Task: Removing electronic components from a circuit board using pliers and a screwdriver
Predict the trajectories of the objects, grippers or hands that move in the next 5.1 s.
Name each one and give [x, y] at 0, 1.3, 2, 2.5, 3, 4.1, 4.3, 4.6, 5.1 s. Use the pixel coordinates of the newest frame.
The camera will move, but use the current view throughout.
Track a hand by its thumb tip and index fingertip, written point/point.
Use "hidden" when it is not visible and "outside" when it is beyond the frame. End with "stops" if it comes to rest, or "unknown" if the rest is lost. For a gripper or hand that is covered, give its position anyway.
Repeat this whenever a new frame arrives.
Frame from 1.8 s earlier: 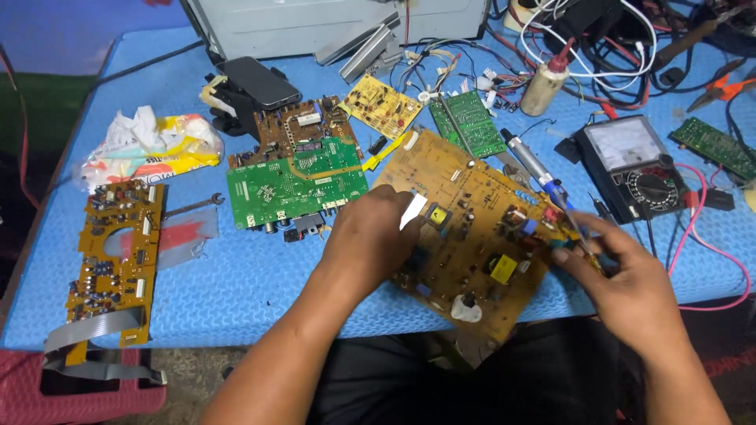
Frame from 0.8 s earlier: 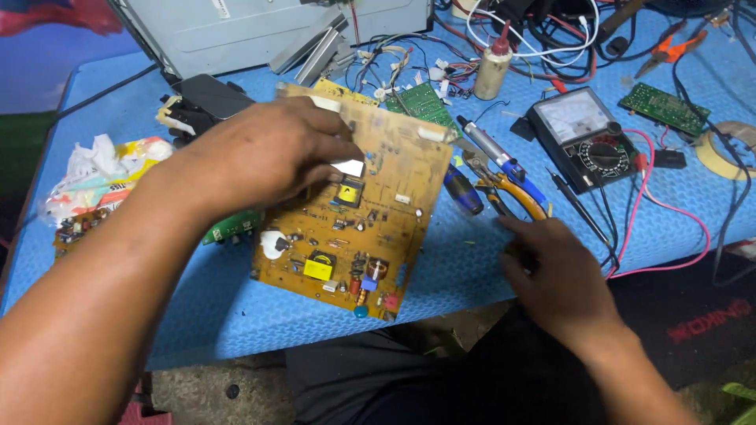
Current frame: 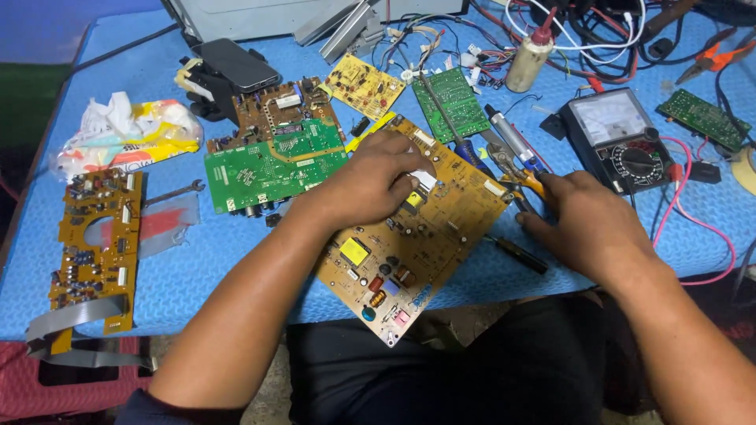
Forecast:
large tan circuit board with yellow transformers: [402, 227] [403, 234] [405, 232] [399, 230] [389, 222] [398, 216] [382, 238] [370, 250] [373, 250]
yellow and black cutting pliers: [522, 182] [514, 217] [494, 224] [491, 246] [524, 224] [637, 292] [633, 301] [601, 313] [581, 303]
left hand: [414, 181]/[434, 172] [432, 181]/[432, 177] [424, 187]/[434, 170] [422, 183]/[428, 175] [374, 166]/[404, 133] [461, 209]/[414, 104] [432, 303]/[488, 171] [386, 297]/[468, 222] [439, 274]/[430, 204]
right hand: [522, 217]/[539, 187] [552, 244]/[518, 195] [508, 249]/[517, 255] [512, 238]/[517, 234] [543, 243]/[527, 247] [641, 321]/[610, 281] [634, 332]/[604, 298] [590, 346]/[584, 300] [571, 338]/[570, 292]

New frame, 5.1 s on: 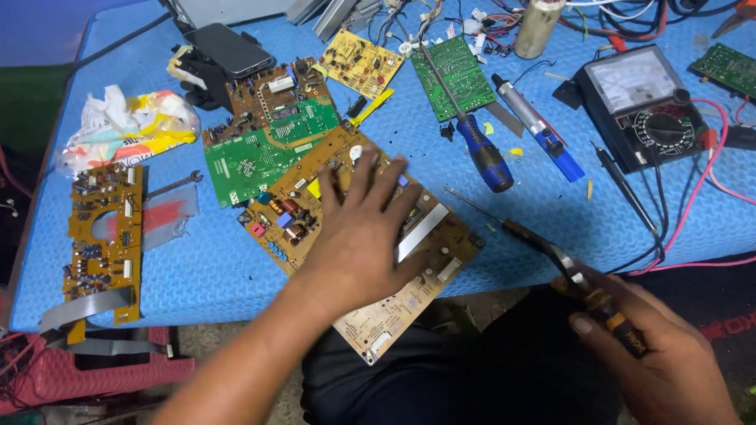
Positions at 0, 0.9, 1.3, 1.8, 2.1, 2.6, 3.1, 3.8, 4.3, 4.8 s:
large tan circuit board with yellow transformers: [360, 238] [353, 237] [351, 237] [353, 243] [350, 244] [348, 244] [344, 243] [346, 240] stops
yellow and black cutting pliers: [587, 290] [512, 234] [505, 239] [493, 236] [486, 235] [483, 233] [479, 231] [483, 228] [476, 225] [467, 225]
left hand: [431, 263]/[420, 188] [406, 258]/[419, 222] [418, 259]/[429, 224] [417, 257]/[425, 222] [420, 255]/[424, 221] [422, 258]/[422, 220] [428, 254]/[420, 199] [420, 247]/[425, 210] [422, 253]/[421, 205] [422, 243]/[420, 205]
right hand: [577, 327]/[577, 278] [555, 283]/[533, 202] [548, 266]/[506, 211] [548, 259]/[488, 211] [536, 237]/[473, 206] [526, 241]/[465, 213] [531, 231]/[474, 209] [541, 226]/[474, 206] [530, 216]/[471, 202] [523, 222]/[465, 206]

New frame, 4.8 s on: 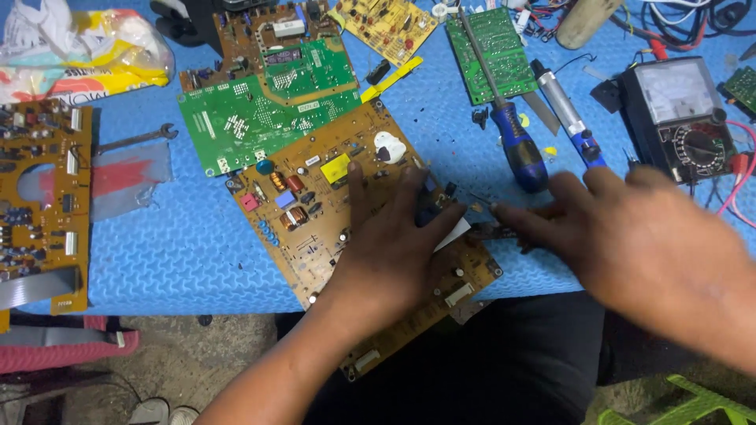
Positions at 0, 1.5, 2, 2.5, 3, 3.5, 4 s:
large tan circuit board with yellow transformers: [363, 233] [366, 234] [368, 240] [383, 251] [506, 200] [495, 200] [495, 188]
yellow and black cutting pliers: [506, 231] [525, 223] [610, 250] [532, 312] [527, 321] [571, 323] [532, 296]
left hand: [461, 248]/[462, 205] [458, 250]/[461, 211] [465, 258]/[465, 214] [479, 315]/[486, 276] [471, 288]/[530, 286] [477, 276]/[504, 281] [487, 342]/[501, 266]
right hand: [572, 236]/[506, 210] [547, 228]/[491, 200] [606, 278]/[582, 210] [487, 356]/[489, 317] [470, 346]/[464, 316] [555, 348]/[556, 295] [570, 325]/[547, 279]

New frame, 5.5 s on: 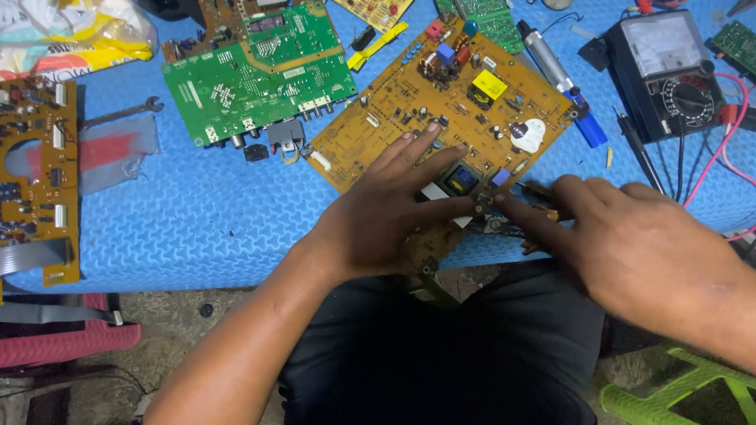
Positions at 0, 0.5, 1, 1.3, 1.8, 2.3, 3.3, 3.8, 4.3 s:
yellow and black cutting pliers: [522, 230] [515, 224] [516, 250] [516, 241] [523, 226] [524, 247] [544, 250] [512, 247] [508, 246]
left hand: [423, 270]/[471, 211] [444, 234]/[469, 212] [432, 233]/[466, 209] [425, 233]/[467, 212] [418, 248]/[469, 208] [428, 243]/[492, 184] [437, 304]/[480, 170] [453, 272]/[471, 156] [475, 266]/[464, 145]
right hand: [573, 241]/[509, 197] [557, 247]/[498, 198] [547, 282]/[500, 223] [560, 287]/[532, 228] [547, 257]/[509, 201] [558, 269]/[506, 218] [563, 285]/[545, 230] [535, 278]/[518, 215] [520, 281]/[512, 208]

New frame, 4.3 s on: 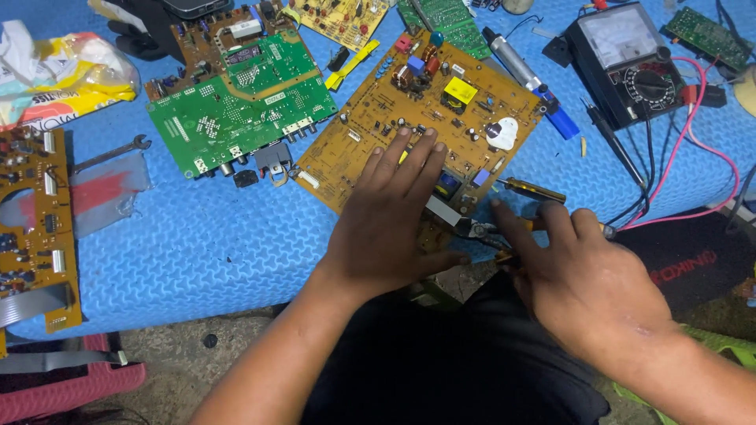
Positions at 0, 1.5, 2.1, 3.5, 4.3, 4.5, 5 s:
yellow and black cutting pliers: [499, 240] [479, 261] [479, 264] [487, 262] [500, 259] stops
left hand: [469, 263]/[444, 149] [461, 256]/[444, 151] [465, 258]/[449, 153] [476, 262]/[481, 226] [481, 256]/[474, 231] [477, 262]/[471, 234] [480, 263]/[498, 183]
right hand: [514, 272]/[498, 203] [499, 285]/[474, 226] [499, 354]/[481, 220] [513, 356]/[515, 227] [538, 392]/[544, 205] [532, 358]/[527, 219] [552, 359]/[518, 221]

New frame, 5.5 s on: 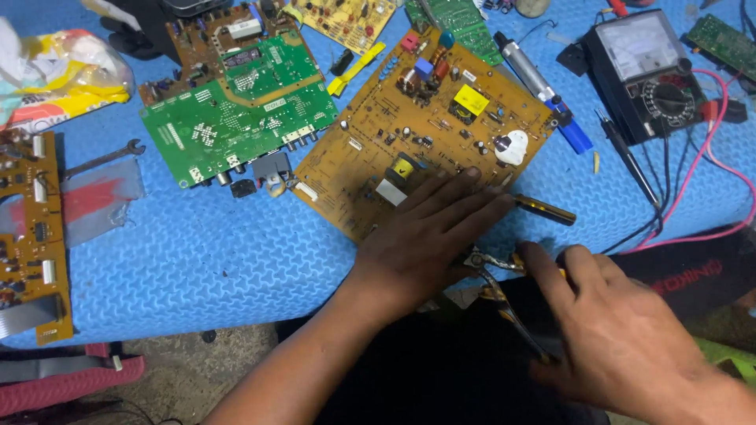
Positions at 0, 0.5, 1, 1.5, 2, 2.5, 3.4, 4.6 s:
large tan circuit board with yellow transformers: [425, 156] [424, 157] [420, 157] [422, 156] [438, 159] [449, 158] [449, 154] [434, 172]
yellow and black cutting pliers: [496, 277] [500, 270] [520, 249] [568, 246] [522, 304] [505, 309] [504, 294] [524, 251]
left hand: [481, 277]/[506, 201] [475, 281]/[509, 199] [469, 283]/[507, 198] [489, 276]/[501, 206] [452, 249]/[469, 228] [437, 234]/[456, 222] [393, 207]/[406, 163] [386, 209]/[398, 191]
right hand: [538, 378]/[528, 243] [563, 369]/[525, 233] [574, 287]/[520, 200] [604, 311]/[584, 224] [528, 342]/[488, 311] [502, 353]/[470, 337] [504, 331]/[512, 344] [492, 301]/[489, 247]

